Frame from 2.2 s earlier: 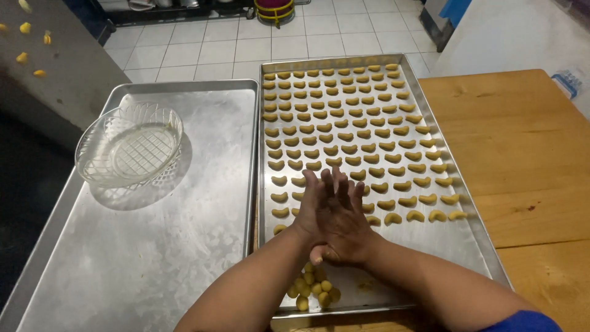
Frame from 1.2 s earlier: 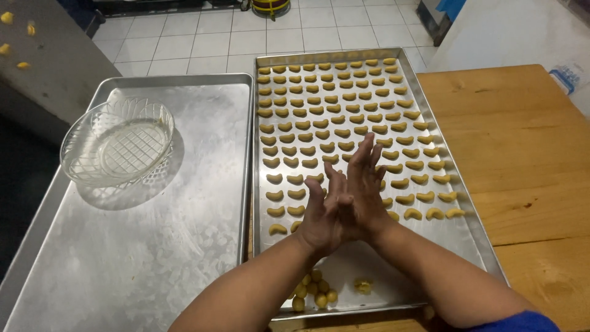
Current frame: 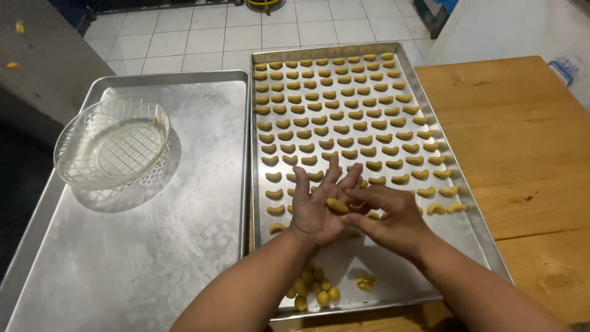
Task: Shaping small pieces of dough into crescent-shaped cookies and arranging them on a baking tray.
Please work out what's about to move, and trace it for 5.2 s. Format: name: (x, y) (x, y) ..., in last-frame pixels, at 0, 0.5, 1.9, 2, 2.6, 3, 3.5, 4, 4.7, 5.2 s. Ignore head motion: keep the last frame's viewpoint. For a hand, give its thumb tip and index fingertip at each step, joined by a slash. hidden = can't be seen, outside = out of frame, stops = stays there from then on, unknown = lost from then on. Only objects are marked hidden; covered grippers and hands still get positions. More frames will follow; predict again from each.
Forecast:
yellow dough piece: (336, 206) (357, 218) (378, 233) stops
yellow dough piece: (334, 293) (334, 293) (334, 293) (334, 293) (327, 289) (338, 218) hidden hidden hidden hidden
left hand: (287, 169)/(338, 153) (349, 181)/(353, 165) (333, 162)/(346, 161) (333, 163)/(347, 160) (339, 168)/(357, 167) (317, 165)/(367, 169) (299, 161)/(331, 169) (296, 161)/(330, 170) (301, 168)/(344, 177) (301, 172)/(351, 181)
right hand: (338, 222)/(344, 191) (355, 221)/(353, 211) (353, 277)/(350, 263) (341, 286)/(339, 272) (326, 301)/(326, 289) (334, 238)/(334, 203) (347, 194)/(370, 132) (325, 263)/(329, 170) (347, 206)/(384, 138) (326, 245)/(351, 161)

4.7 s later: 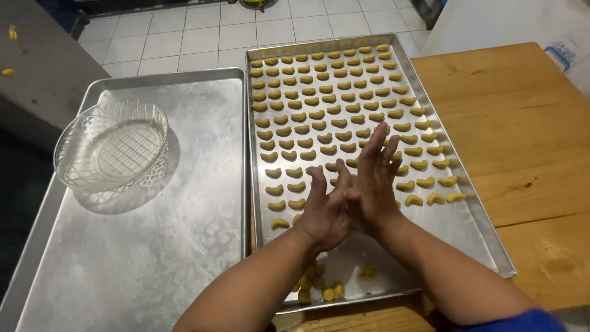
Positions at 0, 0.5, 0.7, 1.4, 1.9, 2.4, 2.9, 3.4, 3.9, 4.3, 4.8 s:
yellow dough piece: hidden hidden hidden hidden hidden (339, 207) (365, 218) (403, 215) (398, 224) (402, 221) (402, 221)
yellow dough piece: (338, 290) (338, 290) (338, 290) (338, 290) (338, 290) (338, 290) (338, 290) (338, 290) (338, 290) (338, 290) (343, 255)
left hand: (297, 165)/(339, 171) (296, 168)/(346, 175) (299, 167)/(364, 153) (303, 177)/(348, 163) (301, 183)/(350, 157) (287, 169)/(336, 155) (353, 184)/(356, 168) (332, 167)/(342, 159) (339, 168)/(341, 162) (323, 159)/(347, 157) (307, 147)/(332, 147)
right hand: (342, 200)/(378, 131) (323, 240)/(345, 156) (321, 209)/(355, 153) (332, 234)/(352, 156) (331, 232)/(353, 157) (340, 223)/(346, 193) (364, 221)/(359, 213) (405, 218)/(405, 207) (399, 227)/(398, 216) (360, 258)/(355, 246) (319, 280)/(315, 268)

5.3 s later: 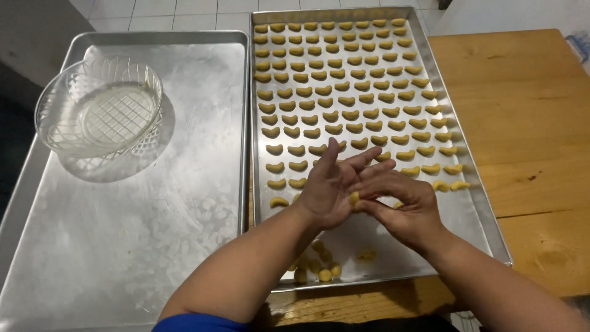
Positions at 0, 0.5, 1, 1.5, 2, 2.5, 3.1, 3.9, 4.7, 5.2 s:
left hand: (331, 140)/(379, 152) (304, 141)/(360, 144) (326, 181)/(379, 156) (319, 150)/(377, 150) (272, 150)/(315, 147) (270, 169)/(312, 162) (273, 177)/(318, 166) (271, 182)/(318, 163) (308, 158)/(381, 123) (306, 152)/(350, 135)
right hand: (352, 207)/(359, 194) (328, 257)/(324, 170) (355, 200)/(388, 127) (348, 208)/(387, 125) (324, 252)/(349, 159) (333, 259)/(353, 160) (363, 205)/(392, 123) (371, 187)/(400, 115) (348, 197)/(371, 128) (350, 209)/(353, 190)

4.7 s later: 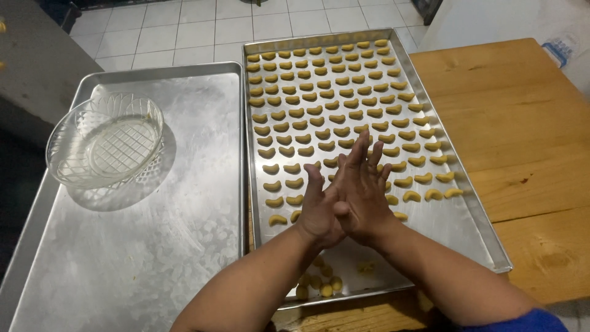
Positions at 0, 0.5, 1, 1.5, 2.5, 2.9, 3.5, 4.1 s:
yellow dough piece: hidden (342, 210) (321, 222) (304, 231) hidden hidden hidden hidden
yellow dough piece: hidden hidden hidden (317, 261) (305, 243) (293, 250) hidden hidden
left hand: (296, 176)/(365, 139) (296, 170)/(339, 151) (309, 189)/(310, 164) (257, 183)/(261, 165) (274, 190)/(302, 177) (247, 197)/(301, 186) (248, 201)/(307, 204) (256, 200)/(330, 192)
right hand: (338, 210)/(356, 143) (342, 221)/(343, 203) (320, 217)/(314, 214) (309, 235)/(310, 227) (303, 253)/(302, 236) (294, 239)/(275, 181) (289, 301)/(290, 209) (289, 221)/(310, 166)

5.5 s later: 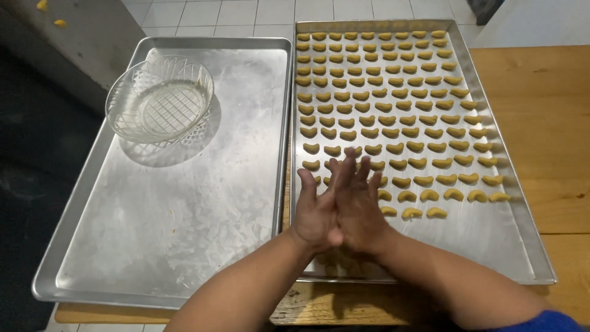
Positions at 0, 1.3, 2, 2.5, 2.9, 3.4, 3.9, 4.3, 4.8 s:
yellow dough piece: hidden hidden (331, 208) (331, 193) (322, 181) (308, 210) (311, 214) stops
yellow dough piece: hidden hidden hidden hidden hidden (327, 250) (327, 250) (331, 247) (360, 219)
left hand: (291, 167)/(359, 152) (297, 167)/(356, 148) (283, 170)/(330, 154) (303, 162)/(329, 138) (302, 167)/(302, 134) (254, 138)/(284, 123) (264, 142)/(291, 127) (278, 144)/(306, 132) (323, 163)/(378, 166)
right hand: (330, 244)/(349, 159) (348, 206)/(372, 135) (330, 225)/(335, 200) (332, 200)/(330, 186) (322, 185)/(319, 177) (309, 214)/(310, 205) (317, 221)/(318, 211) (331, 251)/(326, 240) (387, 193)/(370, 180)

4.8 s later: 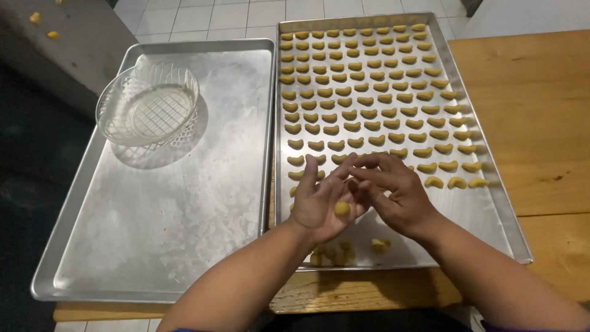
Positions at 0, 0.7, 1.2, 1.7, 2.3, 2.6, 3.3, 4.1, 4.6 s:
yellow dough piece: (342, 209) (347, 204) (350, 200) (372, 200) hidden hidden hidden hidden hidden
left hand: (303, 157)/(358, 157) (349, 171)/(376, 176) (351, 163)/(363, 161) (337, 149)/(393, 151) (360, 147)/(397, 160) (358, 140)/(423, 140) (358, 135)/(430, 138) (347, 146)/(407, 164) (351, 140)/(405, 154)
right hand: (363, 181)/(347, 171) (362, 212)/(356, 209) (383, 230)/(378, 225) (404, 202)/(395, 184) (367, 247)/(381, 162) (373, 207)/(408, 128) (390, 196)/(418, 129) (383, 213)/(407, 136) (390, 185)/(432, 121)

